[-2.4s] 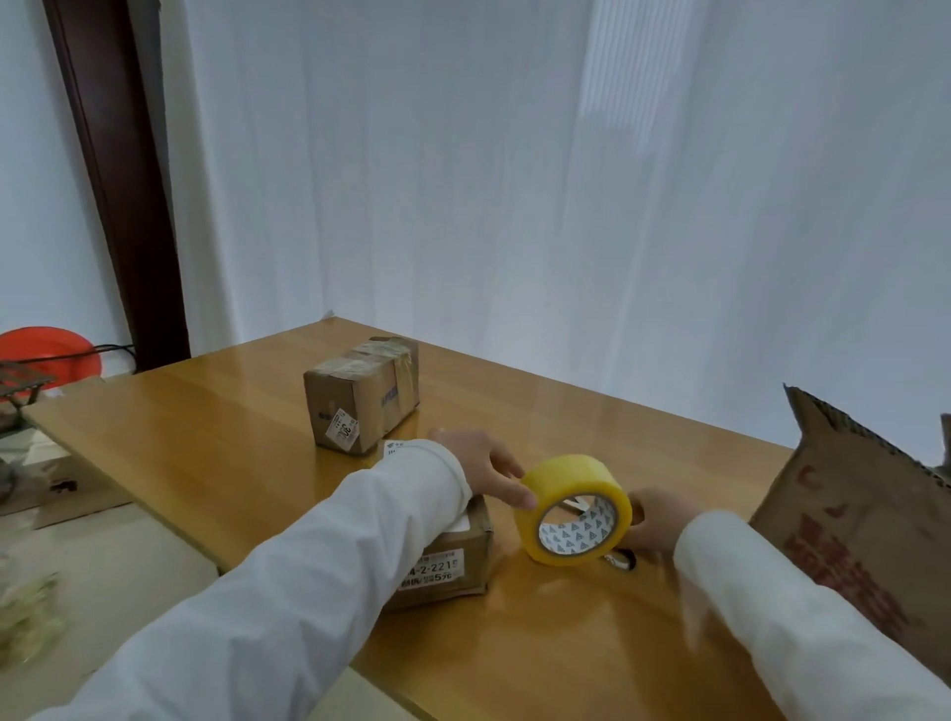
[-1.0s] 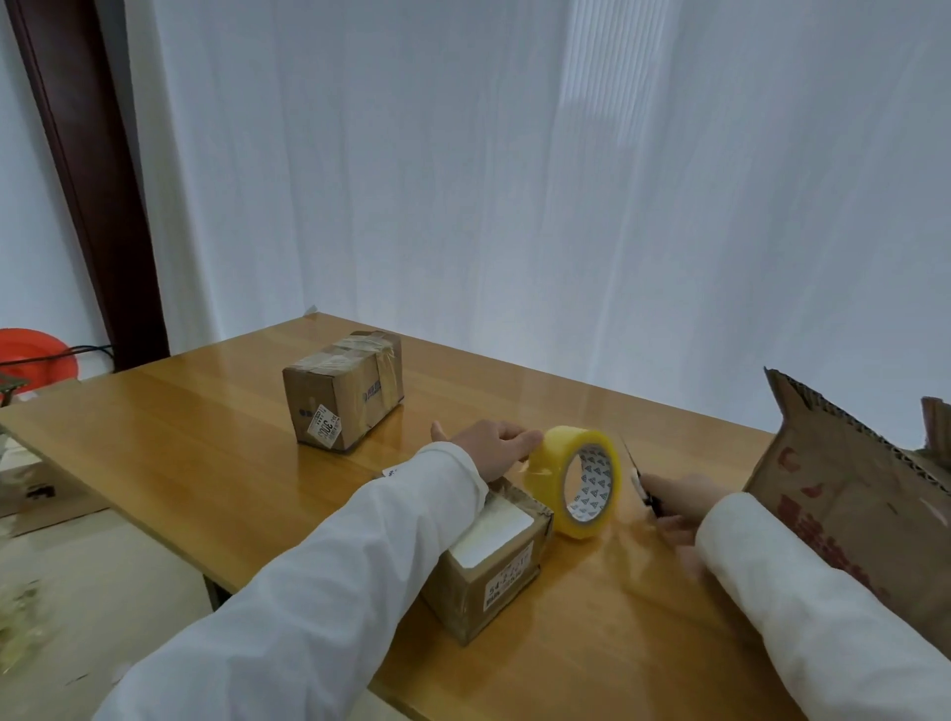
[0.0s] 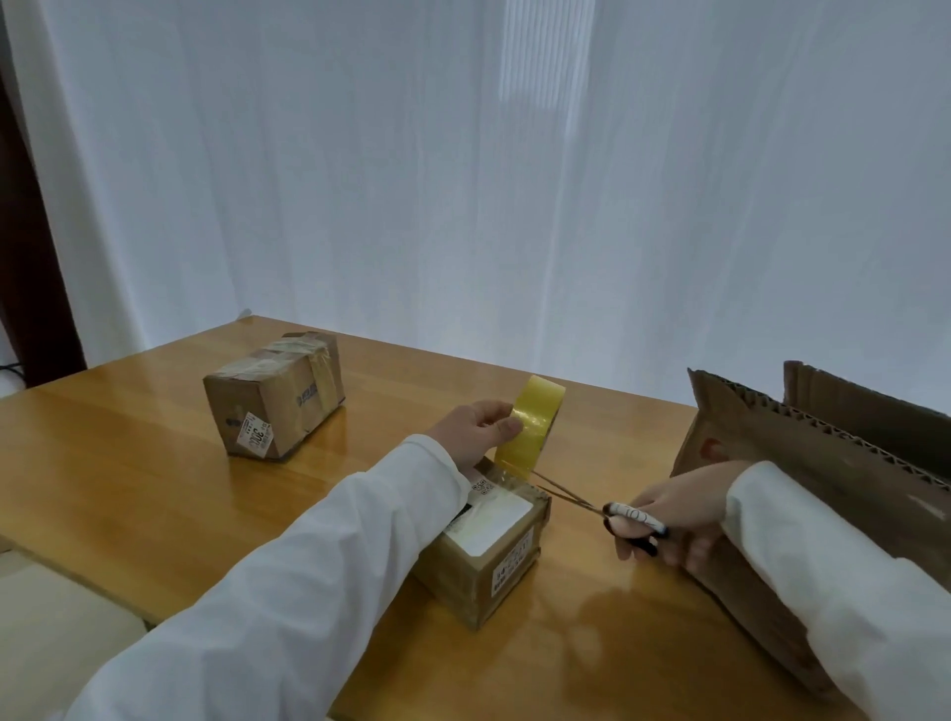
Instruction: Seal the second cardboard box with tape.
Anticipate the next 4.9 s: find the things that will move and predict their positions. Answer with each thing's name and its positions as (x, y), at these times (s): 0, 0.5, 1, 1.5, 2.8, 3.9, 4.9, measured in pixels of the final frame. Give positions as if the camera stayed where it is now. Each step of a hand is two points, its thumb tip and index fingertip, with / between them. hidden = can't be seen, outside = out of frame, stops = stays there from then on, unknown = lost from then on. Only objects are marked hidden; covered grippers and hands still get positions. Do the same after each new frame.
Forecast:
yellow tape roll: (530, 425) (537, 413) (541, 398) (525, 387) (481, 354) (498, 383) (505, 391)
black and white scissors: (606, 514) (576, 491) (571, 494) (567, 503) stops
left hand: (522, 419)/(527, 416) (517, 421)/(527, 414) (513, 409)/(520, 396) (501, 394)/(509, 377) (466, 374)/(470, 356) (472, 378)/(482, 365) (464, 384)/(462, 407)
right hand: (597, 522)/(623, 554) (558, 504)/(577, 529) (556, 513)/(577, 525) (568, 445)/(569, 448) (501, 432)/(495, 467) (542, 342)/(541, 368) (474, 387)/(514, 349)

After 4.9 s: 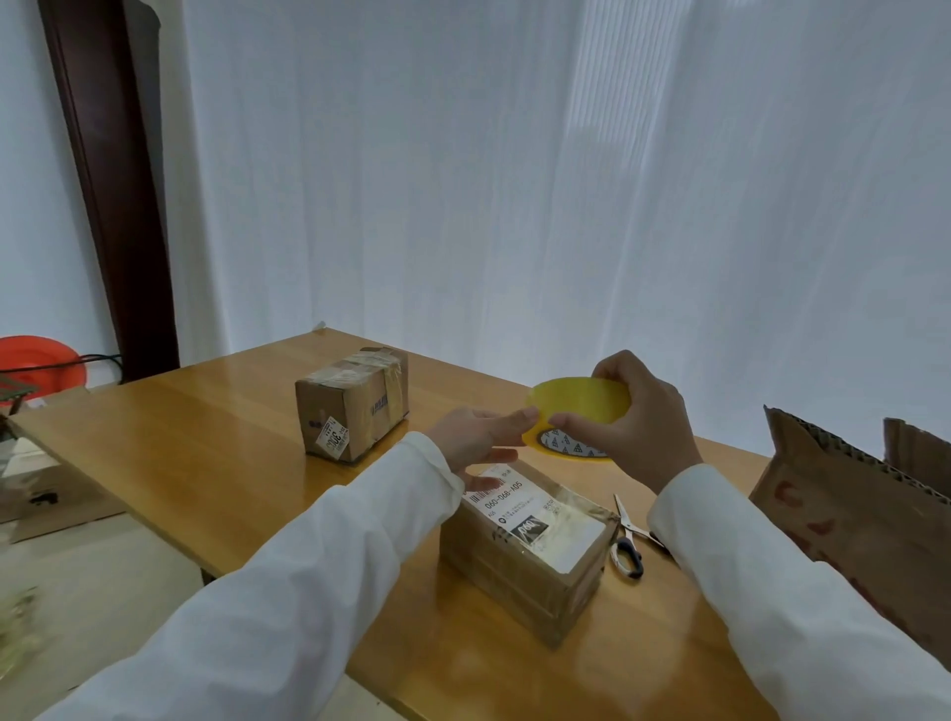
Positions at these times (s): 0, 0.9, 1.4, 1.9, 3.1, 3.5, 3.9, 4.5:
yellow tape roll: (581, 419) (613, 417) (597, 426) (586, 424) (576, 412) (582, 411) stops
small cardboard box with large white shipping label: (526, 549) (495, 561) (492, 556) (483, 554) stops
left hand: (538, 409)/(532, 431) (499, 538)/(528, 491) (550, 550)/(536, 468) (518, 390)/(536, 414) (522, 413)/(518, 454) (542, 402)/(539, 444) (535, 406)/(534, 452) (522, 396)/(536, 445)
right hand: (555, 413)/(590, 380) (614, 368)/(633, 369) (598, 374)/(616, 379) (576, 382)/(602, 376) (554, 410)/(585, 374) (560, 414)/(589, 376) (567, 404)/(597, 373) (557, 404)/(587, 363)

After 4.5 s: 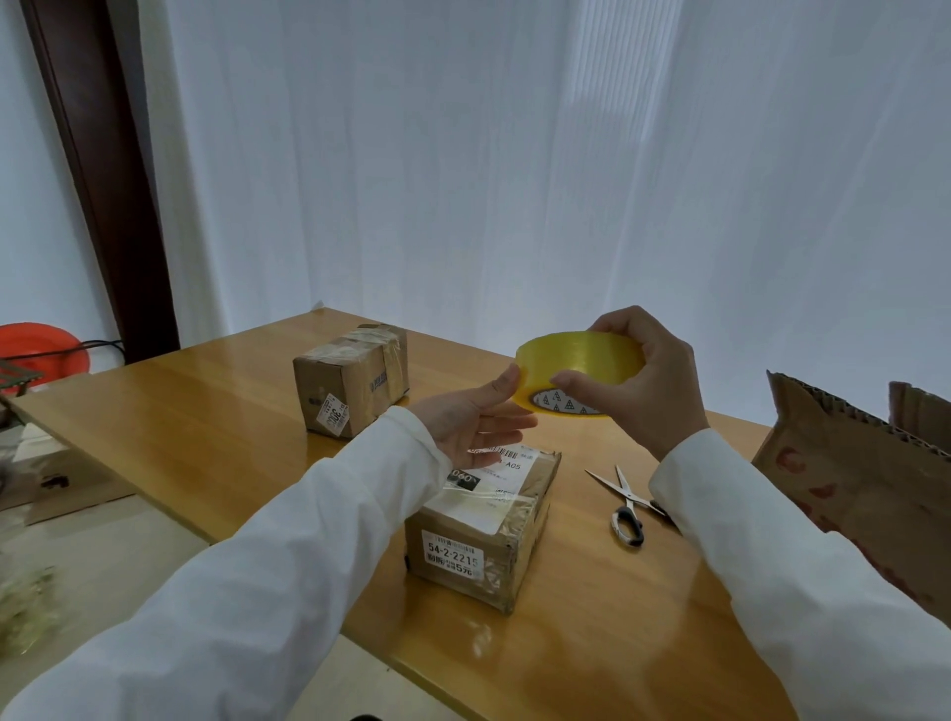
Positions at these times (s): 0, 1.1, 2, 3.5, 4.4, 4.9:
left hand: (520, 366)/(535, 416) (523, 369)/(539, 419) (531, 369)/(524, 413) (518, 385)/(523, 394) (527, 419)/(525, 414) (526, 406)/(526, 413)
right hand: (555, 371)/(586, 330) (550, 385)/(590, 340) (561, 363)/(593, 326) (571, 363)/(602, 325) (580, 360)/(612, 325) (581, 356)/(611, 321)

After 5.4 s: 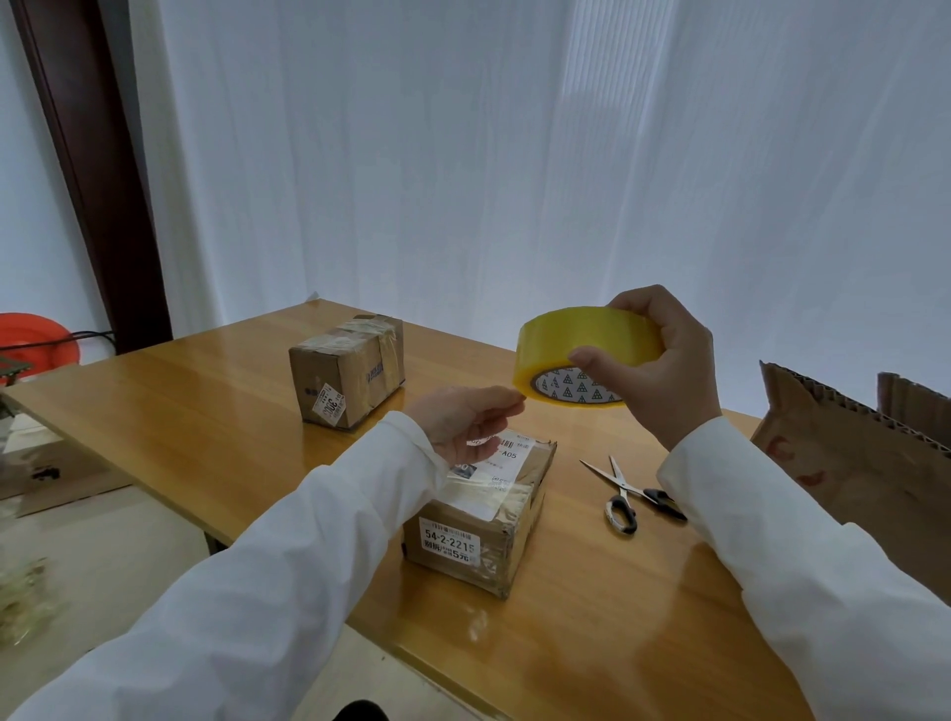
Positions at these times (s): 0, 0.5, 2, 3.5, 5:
yellow tape roll: (585, 357) (578, 366) (586, 400) (645, 532) (529, 496)
small cardboard box with large white shipping label: (478, 511) (478, 511) (478, 511) (482, 509) (431, 466)
left hand: (523, 400)/(518, 403) (507, 404)/(512, 410) (459, 341)/(470, 345) (445, 455)/(437, 474) (448, 411)/(411, 391)
right hand: (575, 344)/(604, 308) (571, 352)/(596, 321) (538, 396)/(577, 358) (567, 462)/(602, 486) (490, 428)/(506, 472)

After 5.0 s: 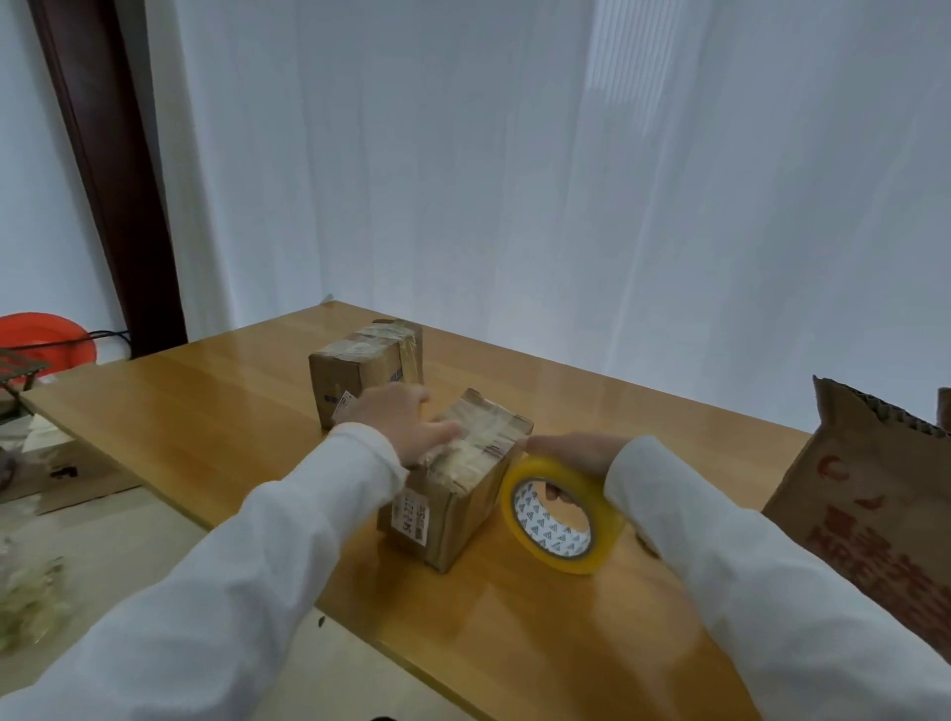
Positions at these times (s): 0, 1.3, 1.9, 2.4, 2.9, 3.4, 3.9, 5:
yellow tape roll: (560, 514) (529, 476) (528, 509) (551, 505) (550, 521) (557, 453) (544, 502) (538, 484)
small cardboard box with large white shipping label: (456, 480) (431, 472) (442, 466) (438, 461) (444, 487) (449, 475) (444, 464) (449, 460)
left hand: (476, 424)/(435, 401) (460, 453)/(431, 403) (475, 458)/(438, 396) (442, 421)/(428, 434) (441, 428)/(404, 411) (473, 445)/(438, 418) (436, 414)/(415, 446) (471, 429)/(436, 392)
right hand: (518, 441)/(535, 488) (518, 422)/(517, 463) (488, 444)/(495, 498) (496, 445)/(519, 490) (501, 448)/(523, 505) (570, 428)/(546, 439) (510, 444)/(521, 483) (508, 437)/(512, 476)

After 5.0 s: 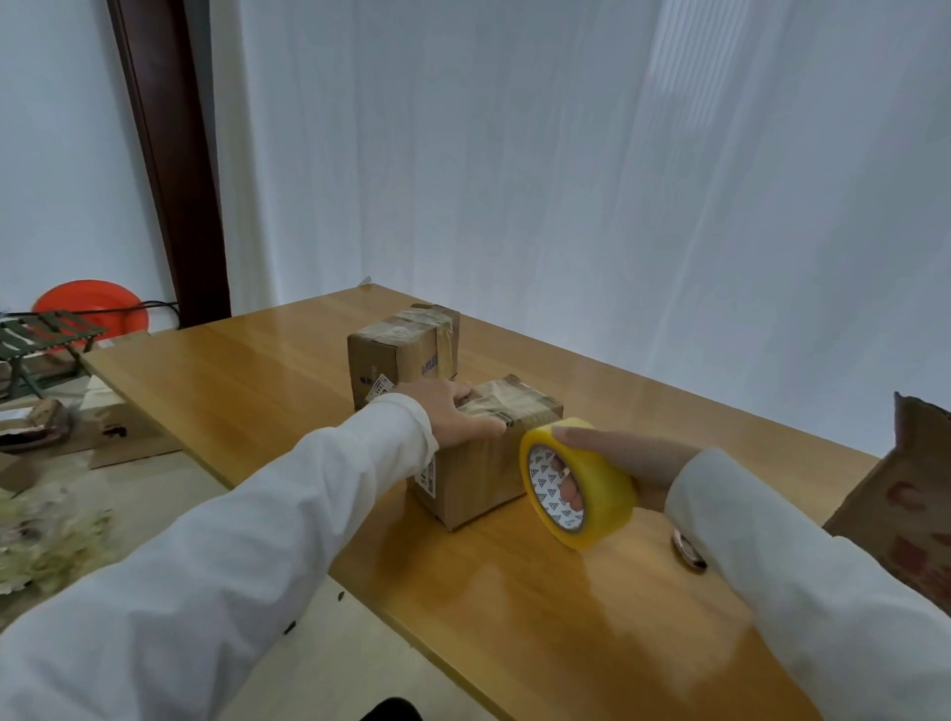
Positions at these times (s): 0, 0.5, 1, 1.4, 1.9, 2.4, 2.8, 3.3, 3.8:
yellow tape roll: (575, 483) (578, 479) (578, 517) (581, 465) (598, 517) (591, 512) (582, 519) (611, 517) (619, 562)
small cardboard box with large white shipping label: (483, 450) (468, 438) (469, 472) (468, 465) (479, 474) (470, 460) (464, 477) (484, 490) (494, 488)
left hand: (507, 421)/(473, 381) (477, 387)/(428, 397) (456, 403)/(427, 406) (510, 432)/(470, 426) (517, 417)/(477, 386) (500, 405)/(470, 412) (446, 414)/(438, 425) (491, 402)/(476, 392) (473, 404)/(460, 419)
right hand: (546, 432)/(548, 472) (564, 431)/(544, 474) (538, 449)/(550, 498) (577, 400)/(566, 444) (543, 438)/(564, 497) (539, 425)/(562, 487) (541, 440)/(562, 480) (539, 436)/(584, 477) (553, 463)/(576, 498)

